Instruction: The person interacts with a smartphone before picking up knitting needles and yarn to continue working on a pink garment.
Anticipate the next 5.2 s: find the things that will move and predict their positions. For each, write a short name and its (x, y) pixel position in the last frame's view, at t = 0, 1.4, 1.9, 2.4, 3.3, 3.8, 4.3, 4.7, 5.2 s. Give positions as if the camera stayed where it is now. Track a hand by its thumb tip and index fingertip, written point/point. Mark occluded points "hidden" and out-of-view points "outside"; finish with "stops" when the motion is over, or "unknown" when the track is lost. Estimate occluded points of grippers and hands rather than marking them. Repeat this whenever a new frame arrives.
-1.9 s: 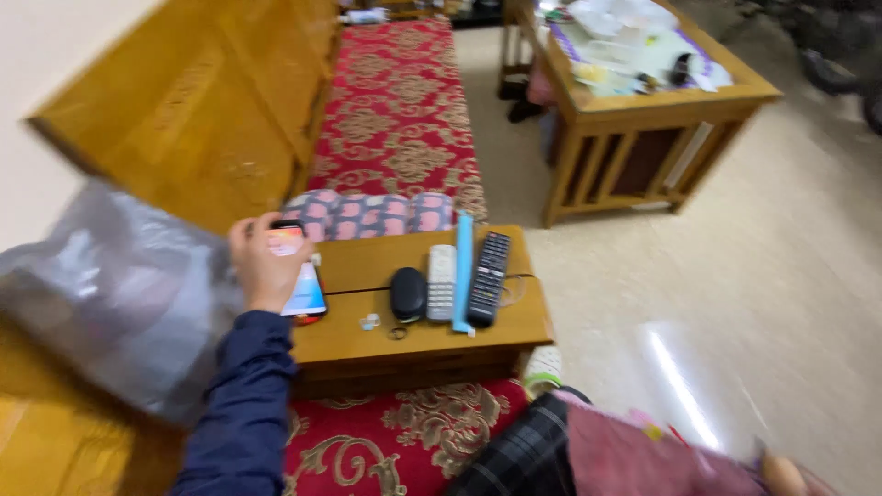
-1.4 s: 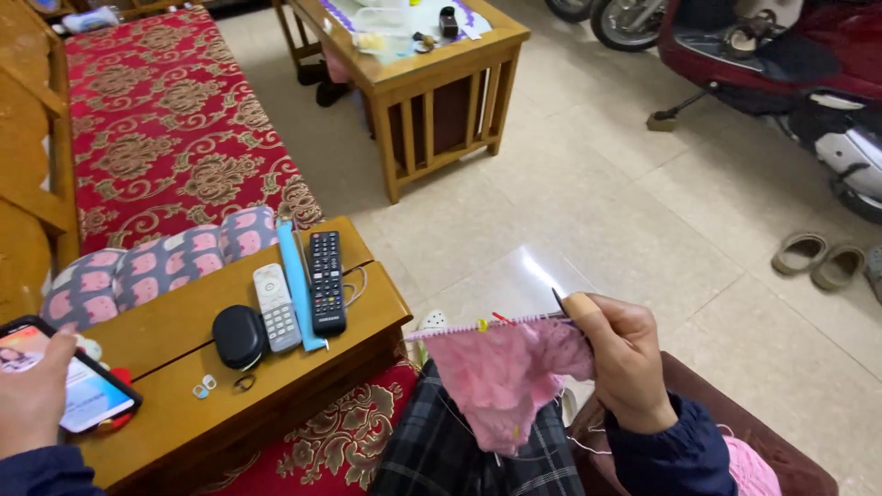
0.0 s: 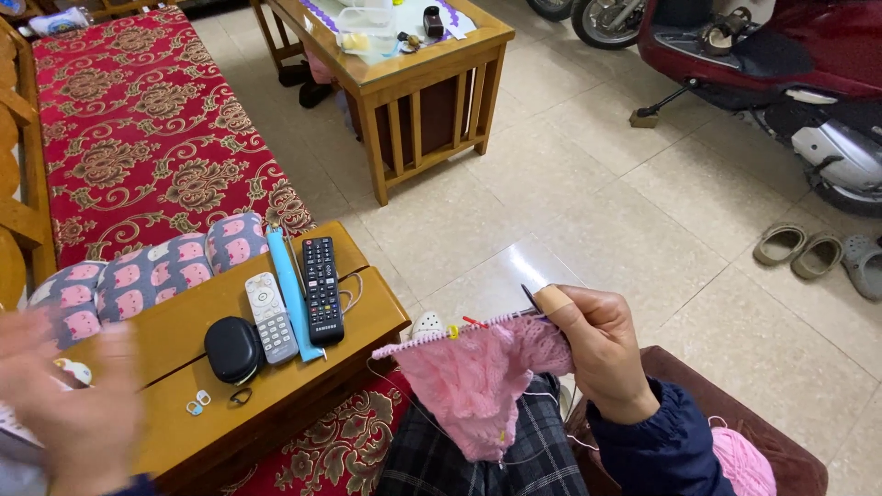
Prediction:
pink knitting on needles: (471, 379) (464, 395) (460, 404) (469, 390) (463, 396) (464, 401) (470, 426) (468, 396) (469, 404)
right hand: (545, 294)/(555, 338) (509, 358)/(496, 309) (511, 371)/(490, 328) (533, 354)/(514, 302) (534, 364)/(495, 329) (513, 372)/(503, 346) (507, 387)/(488, 336) (538, 360)/(496, 332) (509, 369)/(502, 305)

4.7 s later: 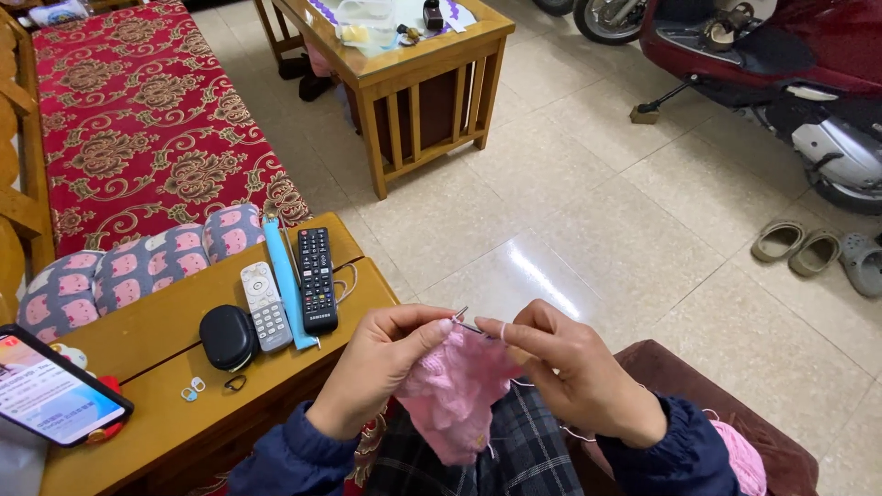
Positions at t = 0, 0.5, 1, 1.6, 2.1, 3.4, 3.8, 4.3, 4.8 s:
pink knitting on needles: (453, 387) (455, 394) (454, 387) (455, 382) (458, 382) (462, 384) (463, 380) (460, 381) (465, 422)
left hand: (451, 326)/(463, 314) (470, 338)/(476, 330) (454, 325)/(466, 319) (453, 321)/(458, 314) (452, 318)/(461, 303) (468, 323)/(476, 316) (459, 318)/(468, 299) (453, 315)/(464, 307) (494, 353)/(503, 347)
right hand: (522, 349)/(479, 322) (495, 359)/(486, 296) (510, 347)/(481, 307) (517, 355)/(480, 312) (507, 346)/(482, 303) (500, 349)/(490, 289) (506, 352)/(490, 297) (528, 344)/(483, 311) (496, 373)/(485, 294)

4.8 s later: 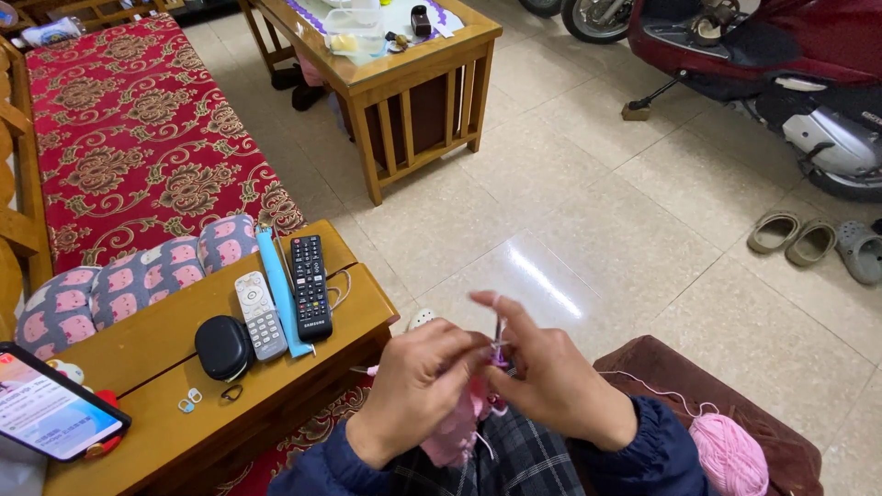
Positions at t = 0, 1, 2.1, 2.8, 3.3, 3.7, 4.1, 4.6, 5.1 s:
pink knitting on needles: (456, 423) (452, 382) (452, 382) (455, 384) (455, 427) (453, 389) (461, 429) (452, 390) (457, 385)
left hand: (483, 353)/(491, 348) (441, 318)/(452, 308) (448, 322)/(458, 312) (444, 319)/(451, 310) (483, 357)/(485, 348) (458, 327)/(466, 320) (495, 351)/(500, 345) (451, 318)/(461, 313) (453, 314)/(475, 316)
right hand: (487, 374)/(473, 295) (520, 346)/(471, 312) (519, 339)/(476, 308) (508, 351)/(467, 316) (489, 376)/(467, 303) (514, 342)/(479, 302) (502, 372)/(482, 300) (526, 355)/(474, 320) (514, 346)/(490, 312)

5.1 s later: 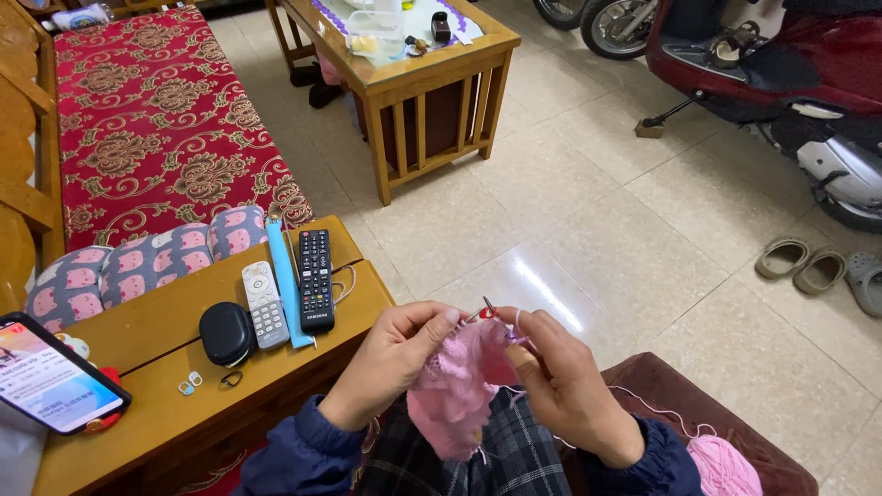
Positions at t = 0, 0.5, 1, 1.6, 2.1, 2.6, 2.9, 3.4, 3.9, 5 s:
pink knitting on needles: (455, 384) (453, 394) (442, 391) (440, 419) (448, 386) (452, 393) (451, 386) (445, 424) (455, 415) (461, 401)
left hand: (455, 313)/(478, 318) (469, 330)/(478, 329) (456, 322)/(462, 333) (483, 359)/(487, 360) (456, 326)/(455, 320) (469, 337)/(479, 326) (452, 322)/(462, 316) (488, 369)/(495, 370) (486, 356)/(492, 351) (475, 346)/(483, 332)
right hand: (514, 349)/(492, 314) (506, 358)/(479, 334) (472, 368)/(464, 344) (487, 373)/(467, 328) (513, 360)/(476, 315) (522, 351)/(487, 311) (533, 360)/(482, 325) (488, 392)/(470, 346) (490, 381)/(475, 326) (494, 378)/(487, 310)

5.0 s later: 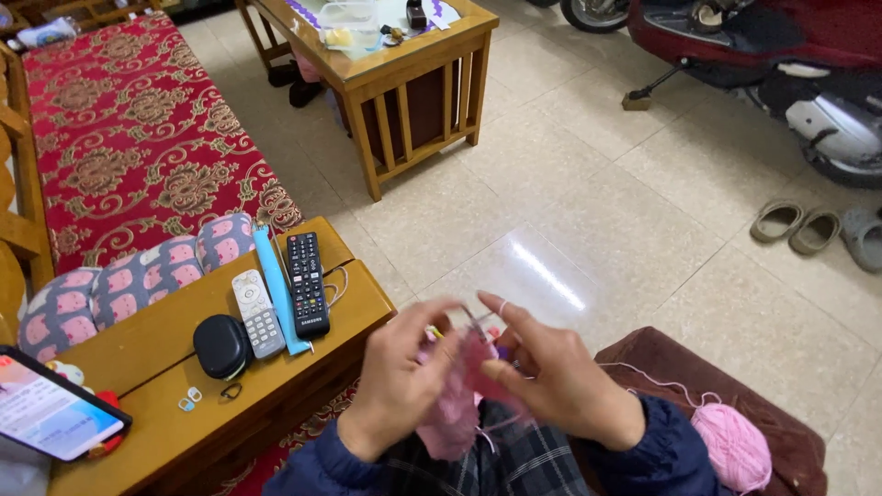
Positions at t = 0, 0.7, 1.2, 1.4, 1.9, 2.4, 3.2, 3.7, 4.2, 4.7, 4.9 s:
pink knitting on needles: (453, 395) (459, 367) (467, 406) (465, 379) (480, 382) (479, 381) (479, 375) (480, 396) (469, 382) (469, 370) (480, 406)
left hand: (464, 339)/(471, 324) (449, 304)/(459, 297) (492, 342)/(499, 335) (472, 316)/(475, 290) (489, 326)/(498, 331) (483, 319)/(487, 311) (483, 317)/(494, 308) (499, 335)/(509, 325) (477, 312)/(487, 306) (468, 305)/(476, 299) (505, 337)/(512, 333)
right hand: (486, 369)/(474, 302) (528, 339)/(479, 304) (489, 363)/(470, 290) (498, 351)/(494, 280) (523, 334)/(494, 300) (536, 351)/(504, 304) (551, 341)/(506, 296) (508, 354)/(497, 283) (533, 335)/(497, 292) (534, 339)/(496, 294) (505, 362)/(489, 286)

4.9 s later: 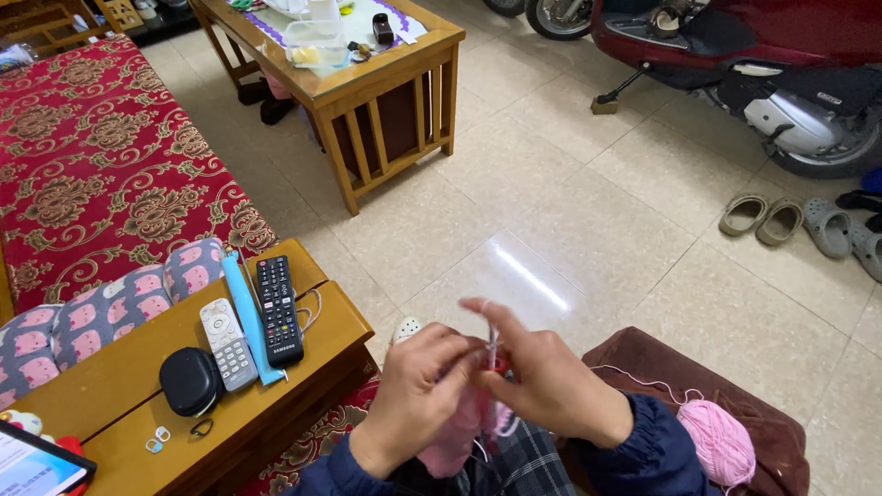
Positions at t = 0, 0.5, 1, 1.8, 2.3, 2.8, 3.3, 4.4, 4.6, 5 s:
pink knitting on needles: (458, 426) (449, 399) (445, 390) (448, 398) (449, 420) (441, 395) (443, 389) (438, 424) (433, 411) (438, 396)
left hand: (479, 354)/(486, 349) (457, 335)/(467, 332) (438, 324)/(445, 316) (454, 333)/(463, 335) (475, 352)/(482, 349) (445, 326)/(456, 324) (439, 325)/(450, 318) (477, 363)/(479, 370) (457, 352)/(458, 359) (448, 339)/(452, 326)
right hand: (482, 378)/(462, 302) (517, 348)/(470, 304) (521, 361)/(463, 318) (500, 347)/(467, 309) (485, 369)/(464, 309) (512, 357)/(464, 328) (506, 348)/(474, 322) (475, 382)/(458, 335) (477, 380)/(461, 346) (493, 357)/(469, 308)

